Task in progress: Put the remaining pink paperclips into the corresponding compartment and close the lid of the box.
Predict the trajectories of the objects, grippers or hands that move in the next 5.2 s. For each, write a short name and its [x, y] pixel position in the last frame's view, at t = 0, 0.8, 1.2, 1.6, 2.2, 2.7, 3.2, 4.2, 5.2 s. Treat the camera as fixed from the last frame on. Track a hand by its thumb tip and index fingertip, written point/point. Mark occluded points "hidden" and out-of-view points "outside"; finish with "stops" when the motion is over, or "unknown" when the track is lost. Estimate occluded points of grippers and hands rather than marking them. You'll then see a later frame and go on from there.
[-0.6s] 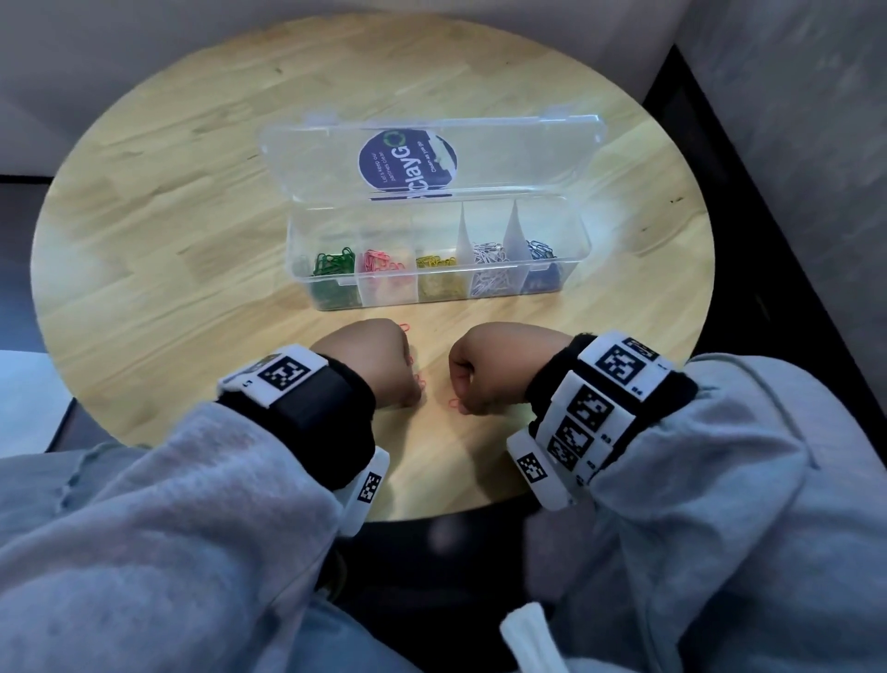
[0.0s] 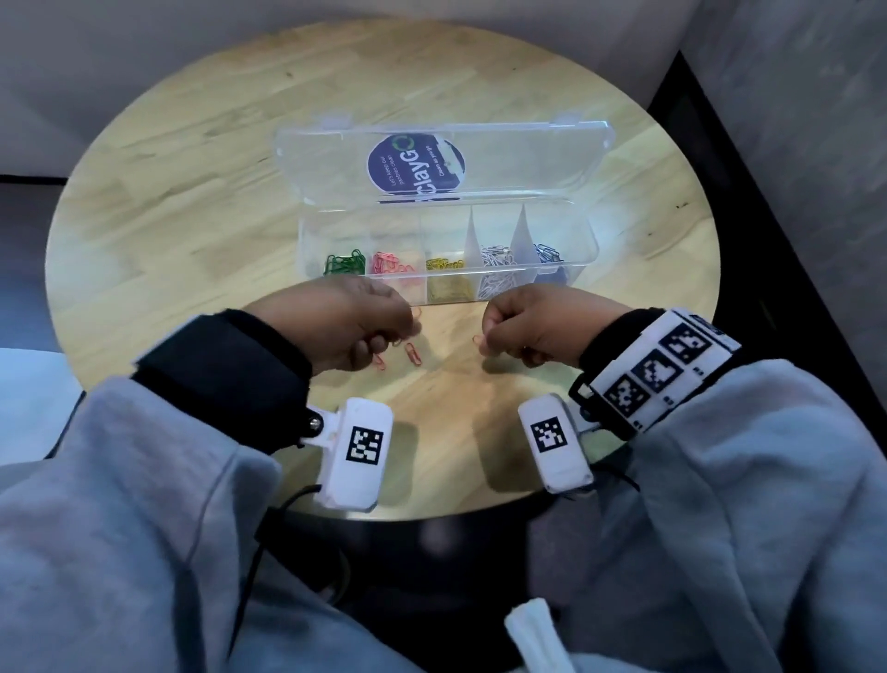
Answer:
clear plastic box lid: [443, 161] [443, 161] [443, 161] [443, 161] [443, 161] [443, 161] [443, 161] [456, 158] [440, 233]
bunch of pink paperclips: hidden [337, 319] [337, 337] [362, 340] hidden hidden [322, 256] [399, 257] hidden
bunch of pink paperclips: hidden [507, 338] hidden hidden hidden hidden [447, 232] [399, 257] hidden
left hand: [409, 326]/[402, 329] [356, 301]/[351, 286] [356, 308]/[361, 306] [356, 356]/[383, 318] [368, 363]/[389, 353] [392, 361]/[380, 368] [360, 226]/[350, 231] [342, 132]/[363, 120] [348, 282]/[343, 267]
right hand: [478, 350]/[494, 345] [463, 308]/[484, 319] [415, 361]/[403, 319] [407, 348]/[394, 327] [425, 371]/[434, 366] [445, 334]/[426, 325] [442, 214]/[420, 203] [560, 177]/[545, 79] [552, 266]/[522, 214]

